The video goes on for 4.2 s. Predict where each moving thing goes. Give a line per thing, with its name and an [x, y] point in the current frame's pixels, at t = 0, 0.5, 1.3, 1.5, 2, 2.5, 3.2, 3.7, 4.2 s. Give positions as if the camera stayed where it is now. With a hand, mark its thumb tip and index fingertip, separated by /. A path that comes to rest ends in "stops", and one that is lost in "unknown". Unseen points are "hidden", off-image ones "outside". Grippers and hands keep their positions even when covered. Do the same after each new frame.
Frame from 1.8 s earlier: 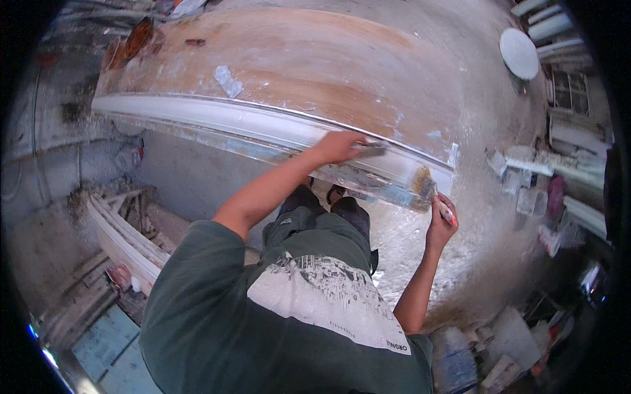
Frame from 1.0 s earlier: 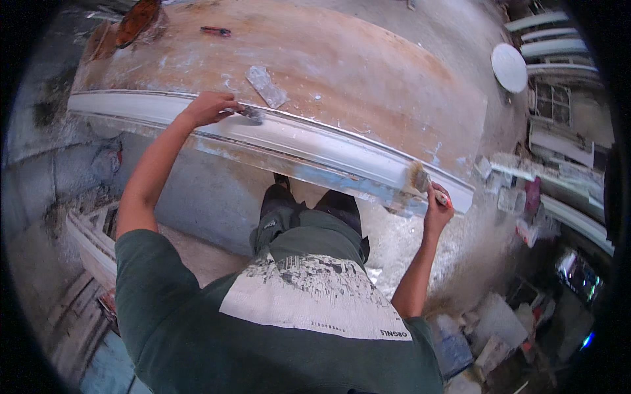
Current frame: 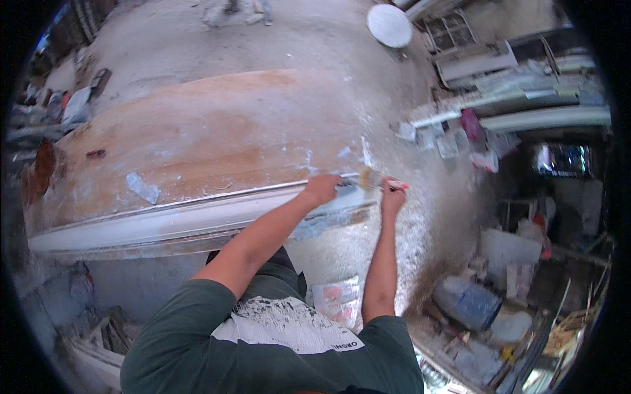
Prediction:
small blue-gray paintbrush: [344, 183] [170, 221] [117, 336] [98, 328] [58, 313] [36, 285] [28, 245] [32, 241] [33, 228]
wide paintbrush with red-tipped handle: [379, 181] [357, 168] [88, 255] [68, 258] [38, 258] [23, 247] [37, 248] [48, 218] [40, 221]
left hand: [335, 193]/[339, 184] [185, 224]/[180, 217] [130, 323]/[130, 318] [111, 319]/[111, 314] [71, 310]/[70, 307] [46, 288]/[45, 285] [38, 248]/[37, 241] [42, 243]/[41, 238] [41, 225]/[41, 218]
right hand: [387, 180]/[388, 180] [361, 159]/[360, 159] [95, 241]/[95, 239] [73, 248]/[73, 246] [41, 254]/[41, 252] [24, 245]/[25, 243] [46, 242]/[50, 243] [55, 209]/[59, 206] [54, 234]/[60, 229]

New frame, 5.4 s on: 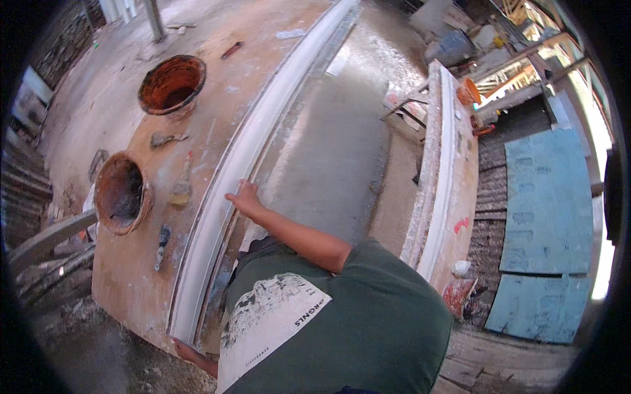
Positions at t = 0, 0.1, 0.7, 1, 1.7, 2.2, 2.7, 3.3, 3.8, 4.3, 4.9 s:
long white plaster cornice molding: [242, 153] [246, 152] [241, 151] [244, 140] [245, 144] [240, 130] [243, 118] [266, 166] [271, 166] [248, 166] [231, 185]
left hand: [172, 336]/[179, 341] [172, 337]/[178, 343] [177, 357]/[176, 349] [173, 356]/[168, 353] [179, 344]/[179, 344] [194, 236]/[196, 235] [173, 247]/[177, 251] [204, 239]/[200, 254] [205, 241]/[206, 246] [193, 219]/[195, 243] [220, 218]/[211, 229]
right hand: [226, 197]/[243, 181] [227, 197]/[243, 182] [225, 196]/[237, 181] [222, 193]/[235, 180] [234, 175]/[240, 178] [217, 185]/[219, 195] [304, 57]/[300, 60] [324, 29]/[322, 32] [329, 23]/[331, 29] [307, 30]/[309, 35] [243, 84]/[246, 82]

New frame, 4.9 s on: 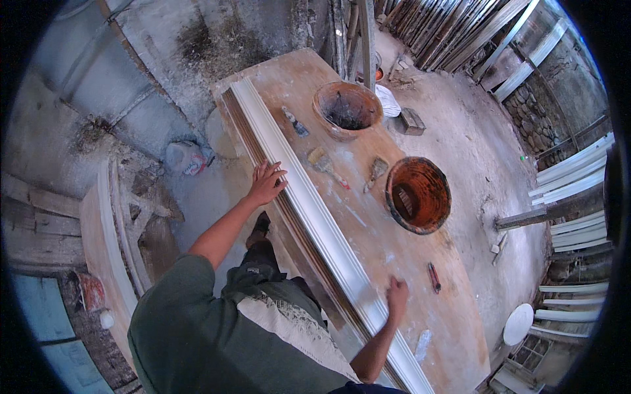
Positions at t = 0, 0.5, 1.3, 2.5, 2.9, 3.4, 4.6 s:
long white plaster cornice molding: [320, 227] [331, 210] stops
small blue-gray paintbrush: [295, 122] [292, 119] [271, 115] [389, 312] [415, 352] [425, 379] outside
left hand: [285, 185]/[284, 173] [264, 170]/[268, 161] [160, 174]/[158, 179] [218, 229]/[217, 228] [223, 269]/[222, 263] [257, 351]/[255, 344] [391, 367]/[393, 362]
right hand: [391, 275]/[393, 281] [292, 128]/[300, 118] [267, 127]/[272, 126] [379, 322]/[385, 318] [407, 360]/[412, 357] [422, 385]/[425, 380] outside

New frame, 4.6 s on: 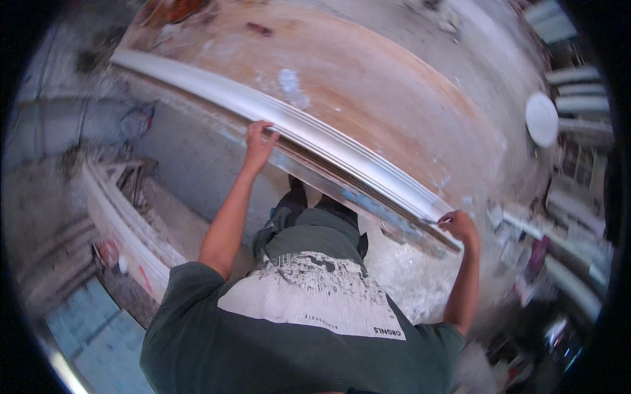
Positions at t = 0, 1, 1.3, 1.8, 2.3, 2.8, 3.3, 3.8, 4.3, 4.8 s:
long white plaster cornice molding: [276, 116] [276, 116] [276, 116] [276, 116] [276, 116] [276, 116] [276, 116] [276, 116] [240, 91] [249, 97]
small blue-gray paintbrush: [435, 221] [205, 88] [172, 75] [130, 67] [116, 56] [132, 42] stops
left hand: [276, 135]/[270, 125] [191, 162]/[191, 158] [156, 158]/[157, 156] [124, 130]/[124, 128] [114, 106]/[115, 104] [117, 74]/[120, 72] [139, 74]/[142, 71] [183, 91]/[191, 65] [181, 87]/[195, 67] [179, 85]/[194, 67]
right hand: [442, 227]/[442, 223] [212, 89]/[216, 88] [179, 75]/[183, 75] [132, 67]/[136, 66] [116, 58]/[119, 56] [140, 52]/[143, 48] [159, 154]/[163, 155] [210, 147]/[218, 148] [260, 131]/[279, 139] [263, 126]/[267, 129]

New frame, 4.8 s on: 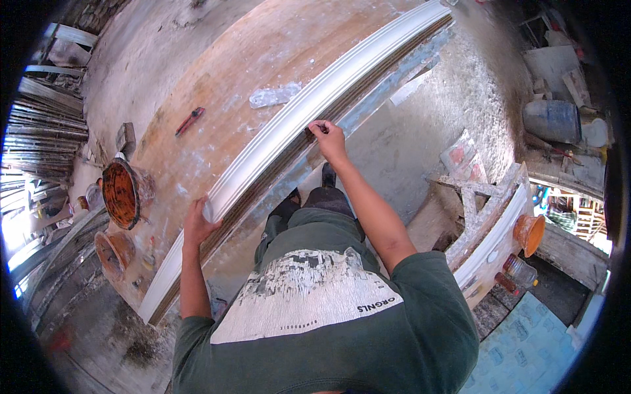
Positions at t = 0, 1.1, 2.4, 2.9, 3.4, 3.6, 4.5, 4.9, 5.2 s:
long white plaster cornice molding: [264, 148] [277, 149] [260, 179] [272, 181] [311, 196] [305, 199] [286, 159] [335, 119] [361, 90]
left hand: [219, 222]/[206, 196] [195, 219]/[175, 221] [181, 256]/[179, 271] [189, 266]/[184, 269] [183, 286]/[182, 287] [161, 291]/[160, 293] [113, 116]/[185, 22] unknown
right hand: [310, 126]/[313, 126] [427, 118]/[438, 98] [358, 84]/[349, 76] [369, 83]/[359, 83] [397, 113]/[394, 109] [401, 130]/[394, 125] [425, 138]/[421, 132] [467, 104]/[464, 96] [485, 76]/[480, 68]

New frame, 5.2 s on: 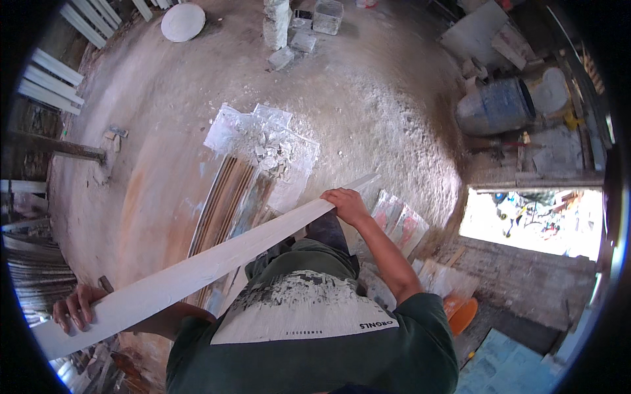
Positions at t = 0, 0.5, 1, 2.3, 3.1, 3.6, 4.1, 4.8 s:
long white plaster cornice molding: [227, 256] [247, 131] [195, 63] [81, 45] [56, 45] hidden hidden hidden
left hand: [67, 335]/[63, 321] [47, 190]/[45, 166] [43, 94]/[53, 82] unknown
right hand: [334, 205]/[323, 197] [339, 123]/[327, 117] [268, 70]/[260, 69] [131, 39]/[127, 42] [108, 28]/[105, 30] [91, 40]/[89, 41] [74, 60]/[72, 62] [67, 65]/[65, 67]

